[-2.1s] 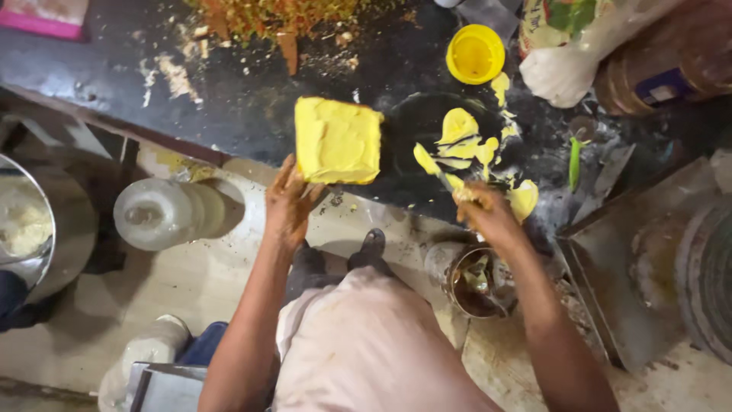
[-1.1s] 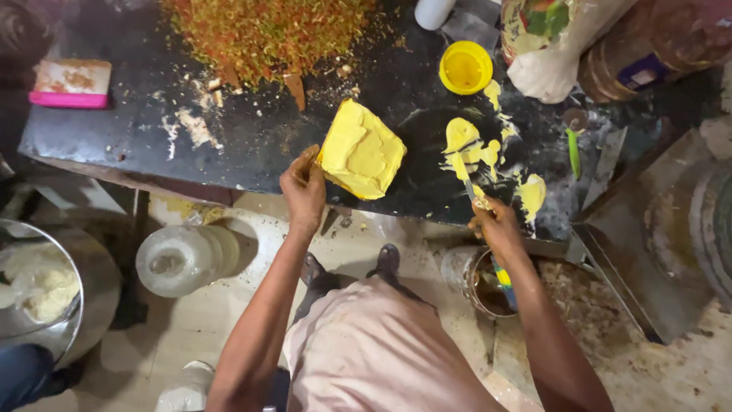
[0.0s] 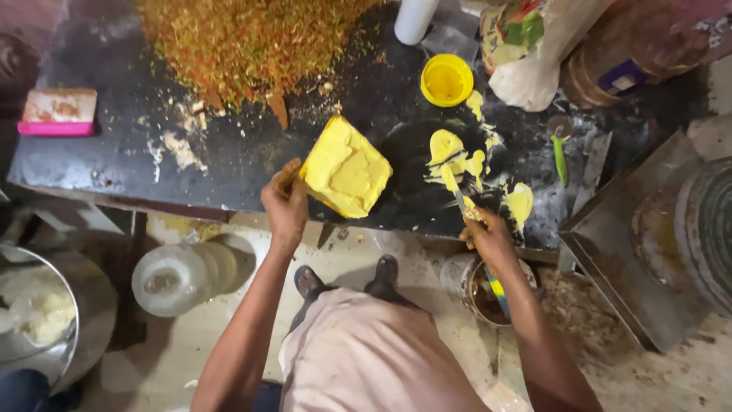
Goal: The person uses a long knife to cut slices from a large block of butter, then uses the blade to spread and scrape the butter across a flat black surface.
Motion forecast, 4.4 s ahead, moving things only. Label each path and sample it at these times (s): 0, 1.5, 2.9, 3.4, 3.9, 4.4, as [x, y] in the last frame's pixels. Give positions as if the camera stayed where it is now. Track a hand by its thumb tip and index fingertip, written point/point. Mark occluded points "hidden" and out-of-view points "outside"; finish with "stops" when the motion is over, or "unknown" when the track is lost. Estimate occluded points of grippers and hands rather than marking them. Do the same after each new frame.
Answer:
square yellow frosted block: [344, 168] [349, 178] [325, 184] [323, 185] [323, 186] [332, 185]
long palette knife with blue and yellow handle: [475, 235] [484, 232] [333, 158] [333, 160] [335, 162] [359, 127]
left hand: [299, 176]/[296, 158] [302, 184]/[307, 178] [293, 214]/[286, 191] stops
right hand: [465, 213]/[462, 210] [475, 209]/[470, 210] [297, 187]/[304, 186] [303, 186]/[307, 184] [308, 188]/[310, 188] [326, 152]/[329, 152]

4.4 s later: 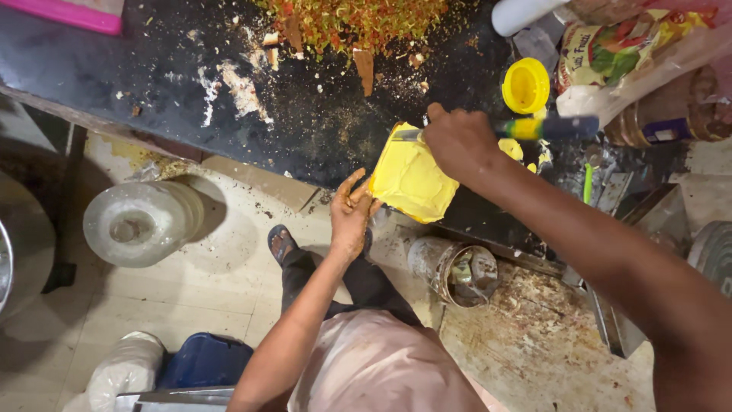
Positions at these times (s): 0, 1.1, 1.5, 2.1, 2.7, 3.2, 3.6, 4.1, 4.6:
square yellow frosted block: [415, 174] [409, 167] [409, 168] [417, 155] [412, 166] [413, 157] stops
long palette knife with blue and yellow handle: [492, 129] [489, 188] [535, 238] [523, 208] [531, 197] [498, 179] [501, 165] [507, 105] [510, 121]
left hand: [370, 195]/[362, 172] [341, 167]/[356, 156] [358, 175]/[352, 161] [389, 175]/[374, 157] [369, 180]/[381, 157] [346, 165]/[381, 148] [345, 155]/[383, 141] [349, 151]/[388, 139] [349, 147]/[387, 137]
right hand: [443, 144]/[443, 143] [456, 224]/[463, 221] [522, 244]/[517, 238] [516, 198]/[518, 194] [486, 207]/[475, 203] [455, 208]/[456, 208] [457, 187]/[454, 186] [453, 132]/[452, 133] [464, 159]/[459, 161]

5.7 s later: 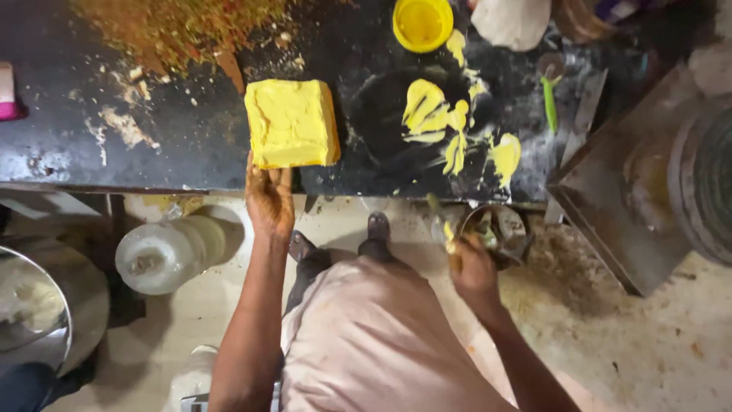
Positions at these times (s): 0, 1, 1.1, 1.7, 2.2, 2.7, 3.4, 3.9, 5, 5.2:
square yellow frosted block: [292, 124] [306, 143] [306, 143] [306, 143] [306, 143] [306, 143] [306, 143] [306, 143] [315, 144] [319, 140]
long palette knife with blue and yellow handle: [455, 254] [408, 184] [373, 174] [309, 133] [307, 134] [304, 123] [327, 127] [317, 127] [457, 248] [488, 283]
left hand: [252, 168]/[255, 149] [180, 163]/[165, 149] [163, 209]/[144, 198] [219, 294]/[204, 292] [216, 304]/[200, 304] [221, 305]/[207, 304] [224, 323]/[206, 326] [252, 329]/[232, 337] [253, 108]/[253, 115] [268, 114]/[266, 114]
right hand: [457, 249]/[457, 234] [369, 202]/[348, 187] [331, 207]/[307, 194] [290, 180]/[292, 179] [293, 191]/[303, 188] [289, 175]/[295, 170] [303, 170]/[301, 173] [320, 191]/[326, 180] [457, 257]/[458, 242] [480, 271]/[483, 265]

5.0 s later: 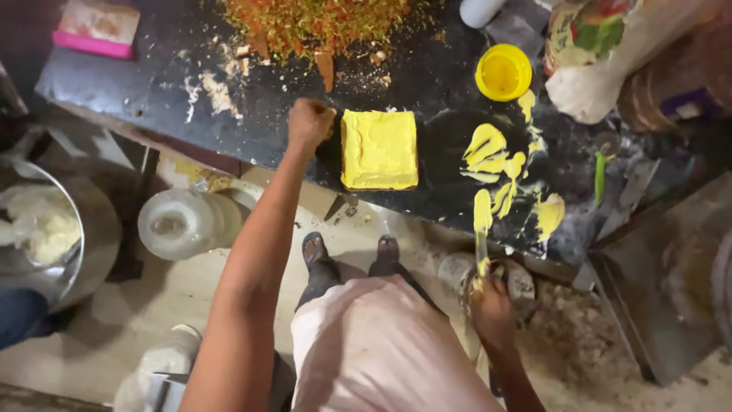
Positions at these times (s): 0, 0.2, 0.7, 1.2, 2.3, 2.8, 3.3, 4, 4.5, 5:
long palette knife with blue and yellow handle: [483, 280] [507, 322] [524, 279] [538, 271] [433, 205] [462, 220] [495, 183] [406, 128] [385, 121] [396, 99]
left hand: [330, 103]/[327, 109] [339, 111]/[337, 111] [334, 142]/[322, 141] [398, 232]/[399, 229] [298, 126]/[289, 124] [310, 125]/[293, 126] [311, 161]/[289, 153] [335, 183]/[326, 168] [331, 207]/[332, 182] [331, 211]/[334, 184]
right hand: [481, 289]/[485, 275] [501, 307]/[505, 303] [515, 262]/[522, 252] [528, 256]/[533, 248] [436, 179]/[427, 180] [464, 211]/[461, 206] [485, 176]/[486, 166] [371, 157]/[376, 159] [354, 150]/[360, 147] [363, 128]/[368, 130]

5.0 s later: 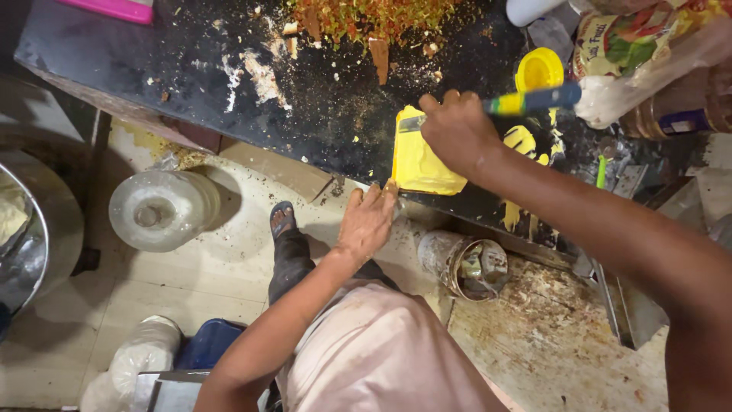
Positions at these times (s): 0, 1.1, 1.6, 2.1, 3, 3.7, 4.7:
long palette knife with blue and yellow handle: [486, 109] [477, 91] [477, 152] [487, 96] [472, 129] [570, 153] [493, 273]
left hand: [385, 211]/[390, 184] [383, 201]/[386, 179] [383, 201]/[387, 177] [383, 204]/[388, 181] [343, 268]/[327, 261] [362, 272]/[336, 266] [375, 202]/[367, 182]
right hand: [443, 133]/[448, 135] [435, 128]/[439, 130] [437, 174]/[436, 173] [443, 127]/[447, 129] [454, 183]/[458, 180] [537, 189]/[534, 188] [475, 293]/[473, 285]

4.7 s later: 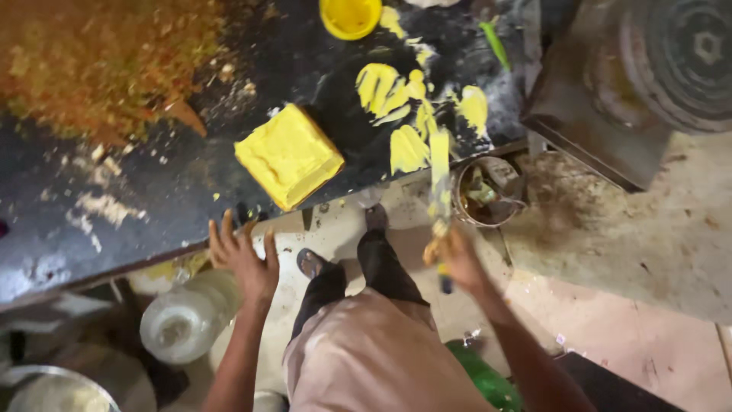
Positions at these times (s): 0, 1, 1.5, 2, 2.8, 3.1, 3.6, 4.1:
long palette knife with blue and yellow handle: [441, 212] [429, 189] [437, 204] [366, 150] [375, 143] [391, 146] [401, 128] [401, 98]
left hand: [272, 232]/[254, 221] [265, 238]/[253, 224] [262, 217]/[254, 214] [220, 150]/[240, 152] [205, 160]/[214, 161] [221, 157]/[225, 163] [227, 163]/[227, 169] [284, 248]/[280, 252]
right hand: [434, 242]/[430, 234] [430, 195]/[431, 189] [443, 207]/[441, 199] [364, 150]/[355, 154] [373, 148]/[369, 149] [389, 152]/[384, 154] [401, 138]/[394, 140] [403, 114]/[395, 115]

